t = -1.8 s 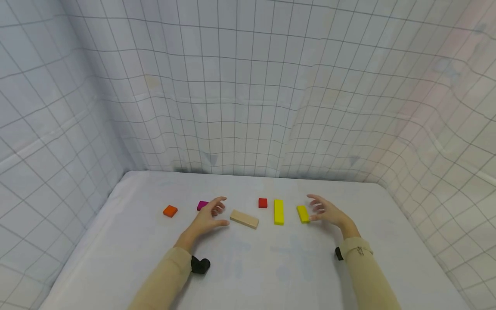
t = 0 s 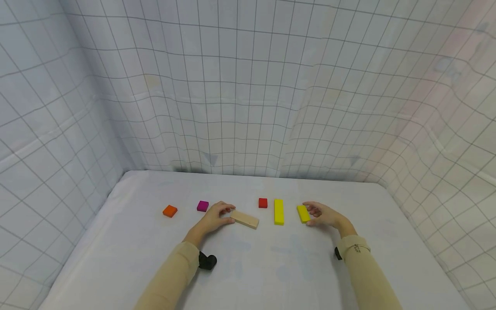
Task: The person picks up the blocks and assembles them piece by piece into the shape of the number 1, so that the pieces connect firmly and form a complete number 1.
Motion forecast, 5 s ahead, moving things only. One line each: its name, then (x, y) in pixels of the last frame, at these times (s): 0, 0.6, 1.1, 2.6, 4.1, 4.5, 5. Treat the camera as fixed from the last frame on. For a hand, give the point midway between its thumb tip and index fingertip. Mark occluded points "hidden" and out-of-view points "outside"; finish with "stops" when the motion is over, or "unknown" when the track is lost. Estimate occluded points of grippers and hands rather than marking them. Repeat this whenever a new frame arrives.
long natural wood block: (245, 219) (245, 219) (246, 219) (248, 228) (255, 253) stops
left hand: (228, 214) (228, 216) (228, 216) (229, 226) (236, 253) stops

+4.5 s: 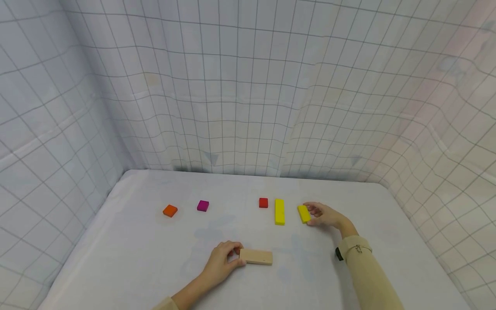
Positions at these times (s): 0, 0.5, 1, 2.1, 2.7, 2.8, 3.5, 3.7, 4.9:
short yellow block: (304, 214) (304, 214) (304, 214) (305, 207) (294, 212) (291, 214) (271, 229) (268, 232) (260, 241)
right hand: (297, 213) (297, 213) (297, 213) (299, 208) (288, 213) (284, 214) (264, 229) (261, 233) (253, 241)

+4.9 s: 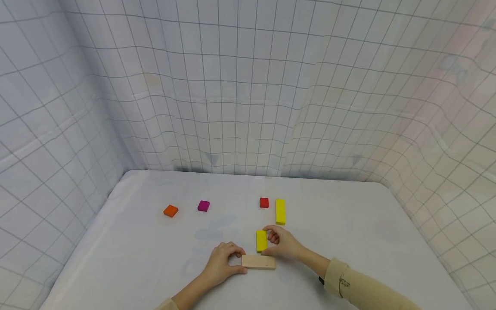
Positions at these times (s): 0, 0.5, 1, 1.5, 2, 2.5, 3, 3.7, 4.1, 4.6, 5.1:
right hand: (254, 241) (256, 239) (255, 243) (255, 245) (255, 246) (255, 247) (259, 231) (273, 209) stops

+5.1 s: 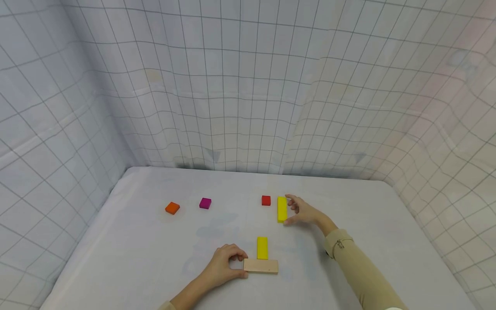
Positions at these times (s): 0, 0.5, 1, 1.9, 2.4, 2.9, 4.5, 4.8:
long yellow block: (282, 209) (282, 209) (282, 210) (279, 209) (271, 212) (265, 215) stops
right hand: (277, 208) (276, 209) (276, 209) (273, 209) (266, 211) (259, 215) stops

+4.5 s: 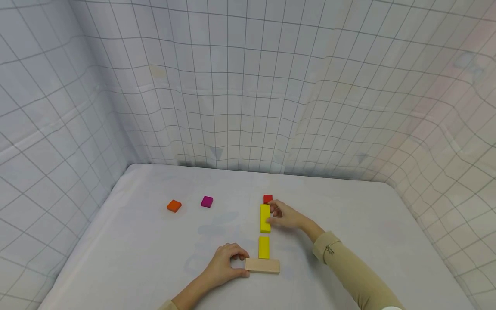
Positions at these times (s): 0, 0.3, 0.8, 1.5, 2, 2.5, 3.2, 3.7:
right hand: (259, 213) (260, 211) (259, 213) (259, 214) (259, 215) (258, 216) (265, 202) (265, 197)

